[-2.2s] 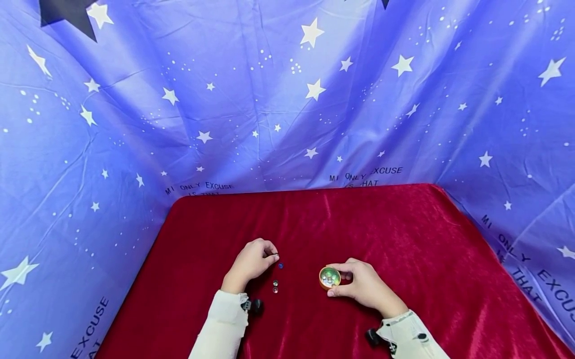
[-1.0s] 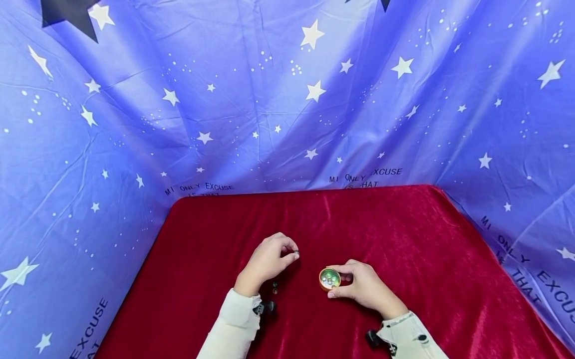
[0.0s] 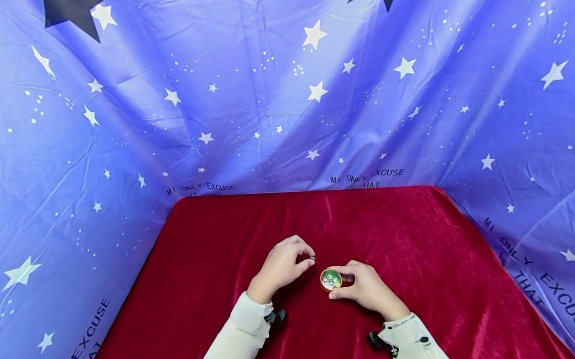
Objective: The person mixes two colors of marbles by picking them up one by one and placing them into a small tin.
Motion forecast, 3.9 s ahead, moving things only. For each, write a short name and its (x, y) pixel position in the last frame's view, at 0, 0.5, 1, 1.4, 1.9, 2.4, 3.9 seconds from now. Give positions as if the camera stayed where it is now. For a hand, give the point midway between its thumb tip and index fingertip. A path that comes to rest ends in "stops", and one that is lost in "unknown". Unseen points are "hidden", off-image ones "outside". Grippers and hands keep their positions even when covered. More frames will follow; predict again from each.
clear glass marble: (313, 258) (319, 263) (324, 268) (325, 271) (325, 272) (325, 273) hidden
left hand: (320, 261) (327, 265) (331, 270) (333, 272) (334, 273) (334, 274) (306, 265)

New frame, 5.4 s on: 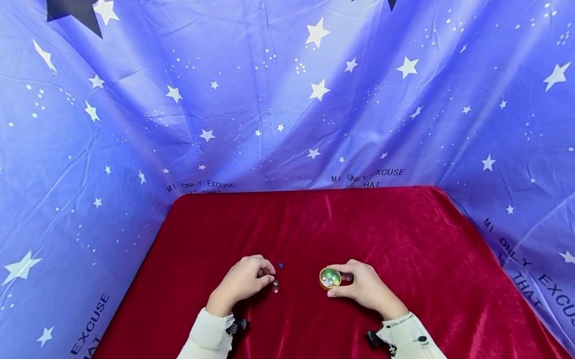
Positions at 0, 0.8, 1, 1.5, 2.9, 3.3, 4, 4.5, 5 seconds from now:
clear greenish glass marble: (276, 283) (276, 284) (276, 283) (275, 283) (282, 272) (290, 264) (303, 261) (308, 262) (312, 265)
left hand: (279, 278) (282, 286) (283, 285) (283, 284) (289, 274) (297, 267) (309, 266) (315, 266) (321, 268)

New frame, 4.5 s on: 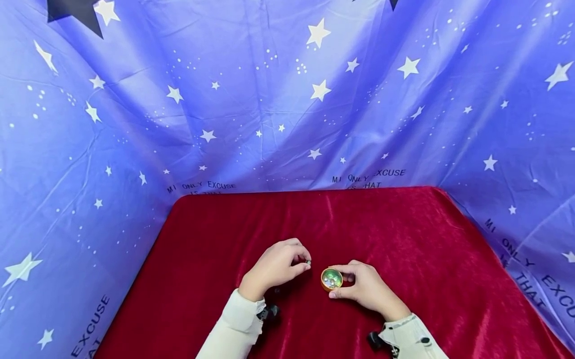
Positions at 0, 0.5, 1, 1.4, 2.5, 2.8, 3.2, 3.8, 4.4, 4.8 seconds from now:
clear greenish glass marble: (309, 262) (314, 266) (319, 268) (323, 272) (325, 275) (325, 275) (325, 275) hidden hidden hidden
left hand: (317, 267) (322, 269) (327, 272) (331, 274) (334, 277) (334, 277) (334, 277) (334, 277) (328, 275) (320, 274)

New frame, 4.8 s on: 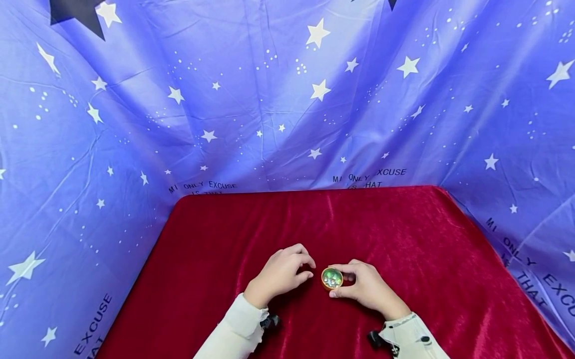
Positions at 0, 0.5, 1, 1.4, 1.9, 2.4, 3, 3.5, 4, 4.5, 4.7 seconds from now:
clear glass marble: hidden hidden hidden hidden hidden (278, 289) (278, 289) (278, 289) (283, 282) (289, 272) (294, 268)
left hand: (320, 273) (308, 272) (294, 275) (290, 284) (289, 290) (286, 294) (285, 295) (286, 294) (291, 287) (297, 276) (301, 272)

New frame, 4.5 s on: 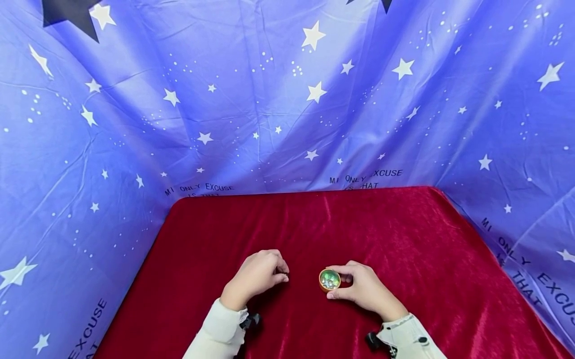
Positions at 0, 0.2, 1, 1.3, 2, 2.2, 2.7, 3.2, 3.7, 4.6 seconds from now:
clear glass marble: (287, 274) (291, 270) (304, 258) (307, 257) (318, 259) (320, 261) (323, 267) (324, 271) stops
left hand: (295, 278) (299, 274) (311, 261) (314, 260) (326, 262) (328, 264) (333, 271) (334, 274) stops

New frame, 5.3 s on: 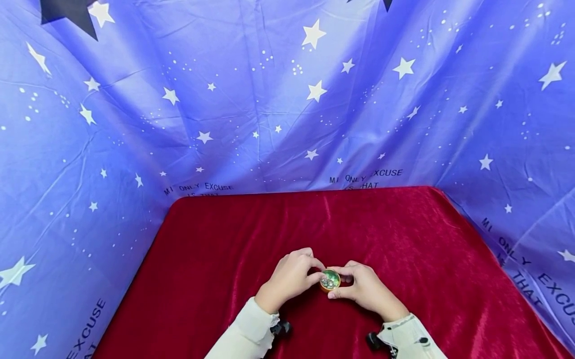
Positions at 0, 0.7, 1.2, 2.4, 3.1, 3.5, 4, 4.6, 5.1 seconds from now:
blue glass marble: hidden hidden hidden (281, 268) (281, 268) (283, 268) (285, 266) (292, 262) (301, 258)
left hand: (333, 275) (318, 271) (305, 270) (283, 275) (288, 273) (289, 272) (293, 271) (300, 266) (308, 262)

